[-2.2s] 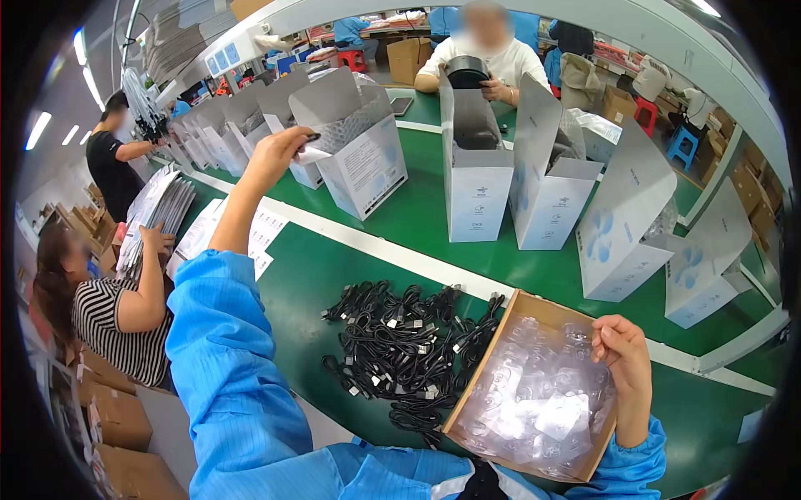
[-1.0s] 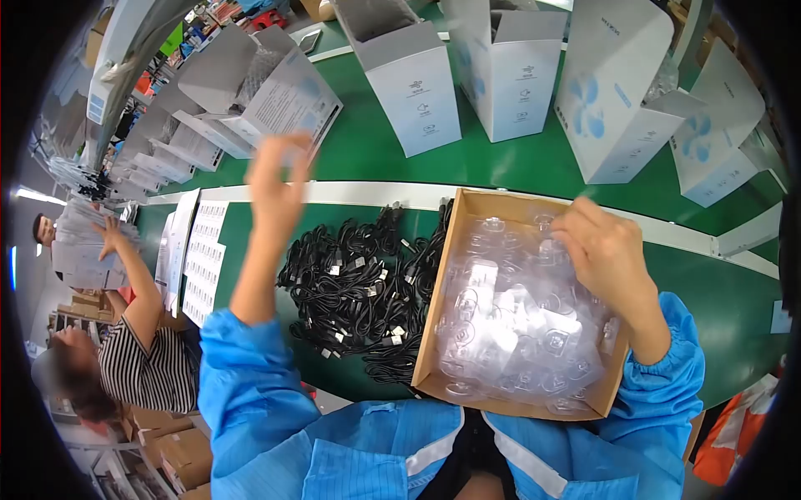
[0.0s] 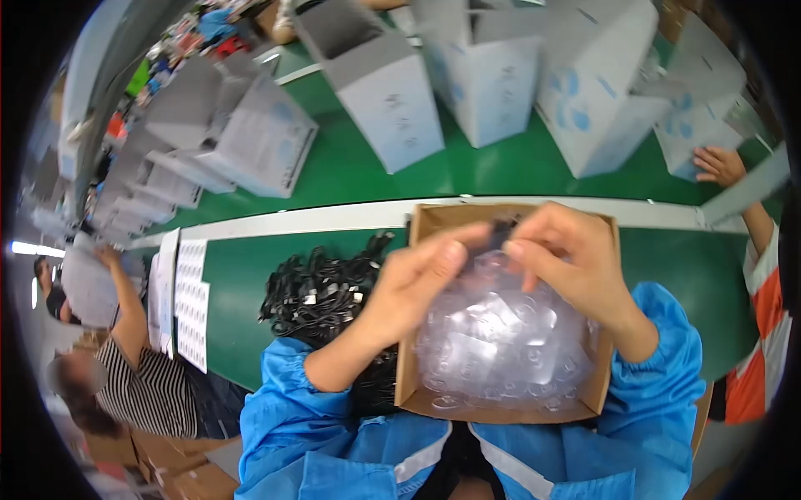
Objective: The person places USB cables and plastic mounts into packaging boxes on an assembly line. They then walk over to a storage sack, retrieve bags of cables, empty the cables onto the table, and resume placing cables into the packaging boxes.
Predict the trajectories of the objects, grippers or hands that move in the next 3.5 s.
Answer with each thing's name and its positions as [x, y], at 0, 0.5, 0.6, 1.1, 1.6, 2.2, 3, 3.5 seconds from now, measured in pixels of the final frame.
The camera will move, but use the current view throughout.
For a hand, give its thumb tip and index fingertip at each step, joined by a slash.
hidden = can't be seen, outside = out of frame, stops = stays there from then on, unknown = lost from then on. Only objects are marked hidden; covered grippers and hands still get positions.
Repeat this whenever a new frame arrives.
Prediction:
coiled black USB cable: [496, 235] [418, 208] [241, 169] [143, 140] [177, 148] hidden hidden hidden
coiled black USB cable: hidden hidden hidden hidden hidden hidden [311, 249] [351, 237]
clear plastic mount: [497, 257] [409, 238] [260, 180] hidden hidden hidden hidden hidden
clear plastic mount: hidden hidden hidden hidden hidden hidden [380, 252] [348, 268]
left hand: [462, 250]/[479, 228] [417, 255]/[412, 216] [261, 201]/[259, 169] [146, 147]/[142, 144] [173, 153]/[173, 144] [196, 148]/[193, 140] [309, 256]/[308, 244] [331, 249]/[353, 210]
right hand: [515, 247]/[517, 245] [502, 247]/[498, 235] [503, 236]/[500, 225] [479, 233]/[476, 228] [453, 240]/[450, 235] [432, 268]/[429, 236] [402, 248]/[405, 247] [367, 270]/[370, 266]

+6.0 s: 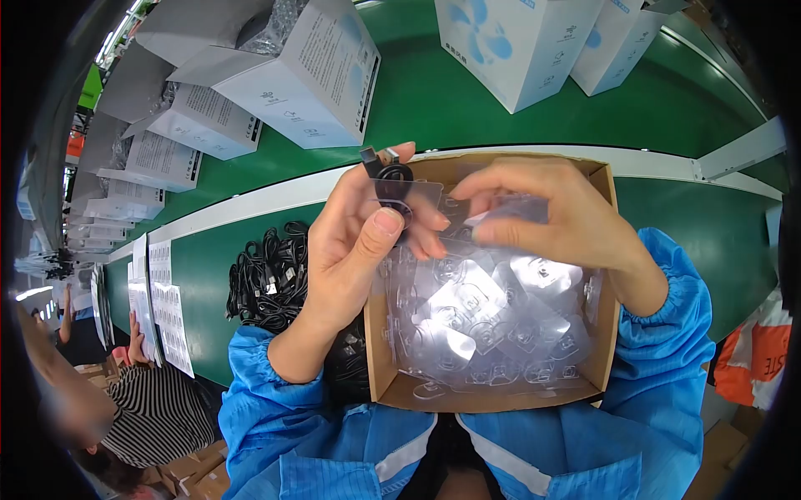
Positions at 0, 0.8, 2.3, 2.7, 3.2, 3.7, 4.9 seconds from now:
coiled black USB cable: [390, 185] [351, 196] [373, 283] [89, 164] [100, 189] [127, 154] hidden
clear plastic mount: [411, 200] [371, 211] hidden hidden [111, 182] hidden hidden
left hand: [387, 211]/[403, 146] [345, 224]/[366, 158] [365, 315]/[375, 273] [94, 176]/[87, 153] [103, 193]/[100, 181] [135, 153]/[130, 141] [282, 273]/[276, 235]
right hand: [490, 245]/[464, 195] [453, 272]/[434, 213] [408, 261]/[370, 247] [378, 267]/[346, 251] [356, 270]/[327, 252] [353, 265]/[325, 246] [294, 241]/[302, 256]

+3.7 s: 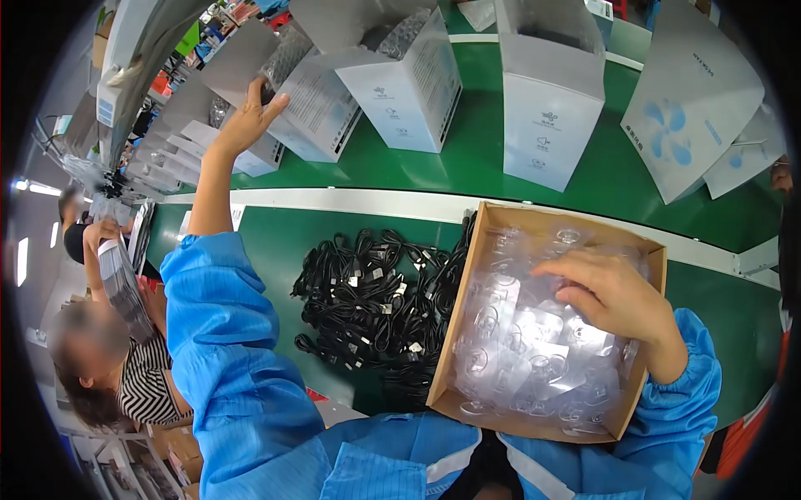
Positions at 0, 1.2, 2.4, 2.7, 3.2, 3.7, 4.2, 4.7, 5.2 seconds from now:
coiled black USB cable: hidden [548, 292] [217, 125] hidden hidden hidden hidden hidden hidden
coiled black USB cable: hidden hidden hidden hidden hidden hidden [330, 219] [349, 216] [407, 259]
left hand: [280, 96]/[272, 81] [517, 291]/[562, 255] [210, 130]/[213, 127] [227, 119]/[222, 114] [240, 137]/[235, 104] [226, 117]/[221, 101] [343, 237]/[347, 225] [375, 267]/[379, 179] [396, 273]/[414, 229]
right hand: [562, 298]/[545, 275] [544, 264]/[537, 280] [487, 252]/[484, 263] [479, 249]/[476, 259] [455, 244]/[454, 255] [454, 275]/[434, 252] [443, 259]/[423, 236] [426, 218]/[431, 190] [409, 248]/[397, 194]

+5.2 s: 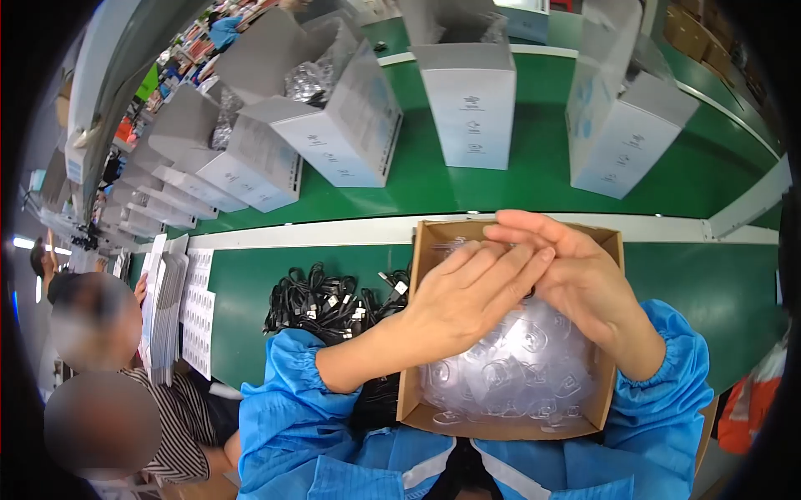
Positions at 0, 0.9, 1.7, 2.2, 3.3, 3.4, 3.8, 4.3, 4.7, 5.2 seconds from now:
coiled black USB cable: [531, 287] hidden [394, 245] [374, 255] [135, 166] [135, 164] hidden hidden hidden hidden
clear plastic mount: hidden hidden [416, 270] [389, 283] hidden hidden hidden hidden hidden hidden
left hand: [512, 306]/[541, 255] [460, 286]/[481, 252] [409, 255]/[412, 187] [361, 265]/[416, 217] [140, 166]/[145, 163] [139, 166]/[145, 163] [176, 168]/[178, 155] [178, 168]/[182, 158] [159, 201]/[162, 191] [204, 182]/[223, 176]
right hand: [537, 276]/[504, 218] [475, 287]/[454, 215] [435, 274]/[438, 263] [416, 292]/[424, 277] [374, 277]/[372, 267] [374, 276]/[371, 267] [357, 283]/[353, 275] unknown

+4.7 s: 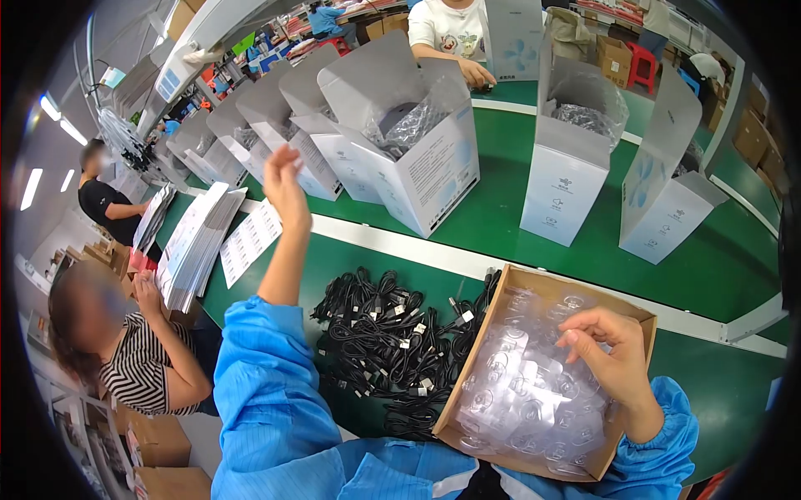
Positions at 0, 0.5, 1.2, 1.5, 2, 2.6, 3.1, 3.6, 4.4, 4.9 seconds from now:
coiled black USB cable: hidden hidden hidden hidden [418, 299] [390, 248] [478, 302] [380, 201] [305, 126] hidden
clear plastic mount: hidden hidden hidden hidden hidden [469, 301] [480, 318] hidden hidden hidden
open white fan packaging box: [344, 156] [356, 160] [436, 153] [438, 157] [417, 158] stops
open white fan packaging box: [419, 156] [426, 162] [506, 180] [498, 173] [480, 181] stops
left hand: [286, 153]/[290, 143] [340, 155]/[360, 158] [412, 146]/[432, 154] [414, 148]/[432, 153] [415, 303]/[418, 290] [383, 241]/[401, 238] [458, 311]/[482, 281] [296, 146]/[310, 128] [300, 138]/[306, 118] [329, 141]/[325, 105]

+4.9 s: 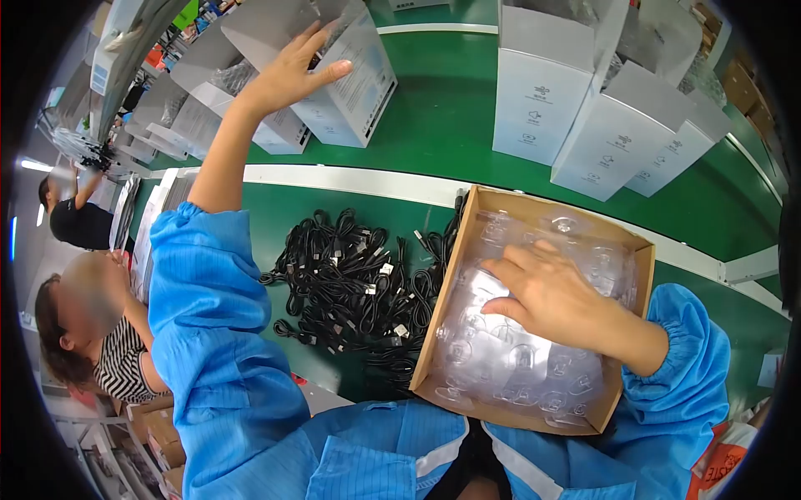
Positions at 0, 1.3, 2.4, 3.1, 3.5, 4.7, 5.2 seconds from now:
coiled black USB cable: hidden [565, 314] [243, 89] hidden hidden hidden hidden
coiled black USB cable: hidden hidden hidden hidden hidden [395, 206] [336, 170]
clear plastic mount: hidden hidden hidden hidden hidden [410, 226] [349, 192]
left hand: [342, 66]/[327, 24] [527, 309]/[587, 276] [229, 101]/[240, 86] [260, 89]/[247, 60] [261, 102]/[261, 86] [367, 208]/[406, 195] [321, 184]/[334, 144]
right hand: [497, 300]/[497, 270] [544, 250]/[540, 267] [478, 275]/[462, 262] [499, 102]/[484, 35] [508, 138]/[495, 84] [459, 273]/[460, 268] [449, 269]/[449, 265]

